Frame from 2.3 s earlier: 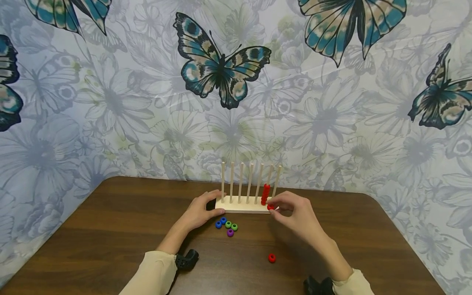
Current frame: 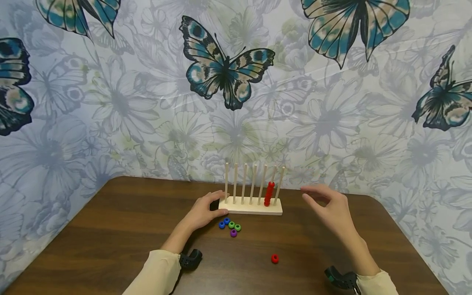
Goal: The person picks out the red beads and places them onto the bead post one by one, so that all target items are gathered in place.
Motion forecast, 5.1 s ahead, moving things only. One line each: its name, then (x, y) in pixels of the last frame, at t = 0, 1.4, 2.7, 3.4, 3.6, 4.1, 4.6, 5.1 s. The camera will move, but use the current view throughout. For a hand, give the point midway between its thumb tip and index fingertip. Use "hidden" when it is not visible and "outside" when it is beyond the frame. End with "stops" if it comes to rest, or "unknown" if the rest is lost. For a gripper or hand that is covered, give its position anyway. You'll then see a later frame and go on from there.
red bead: (275, 259) (275, 259) (276, 259) (276, 249) (279, 232) (285, 180) (279, 166) (275, 171)
right hand: (297, 192) (268, 259) (267, 258) (267, 247) (269, 233) (276, 180) (272, 166) (268, 169)

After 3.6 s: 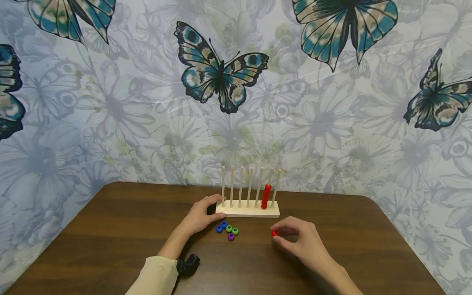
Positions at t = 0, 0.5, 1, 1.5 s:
red bead: (275, 234) (280, 182) (274, 168) (270, 172)
right hand: (266, 234) (272, 182) (268, 168) (264, 171)

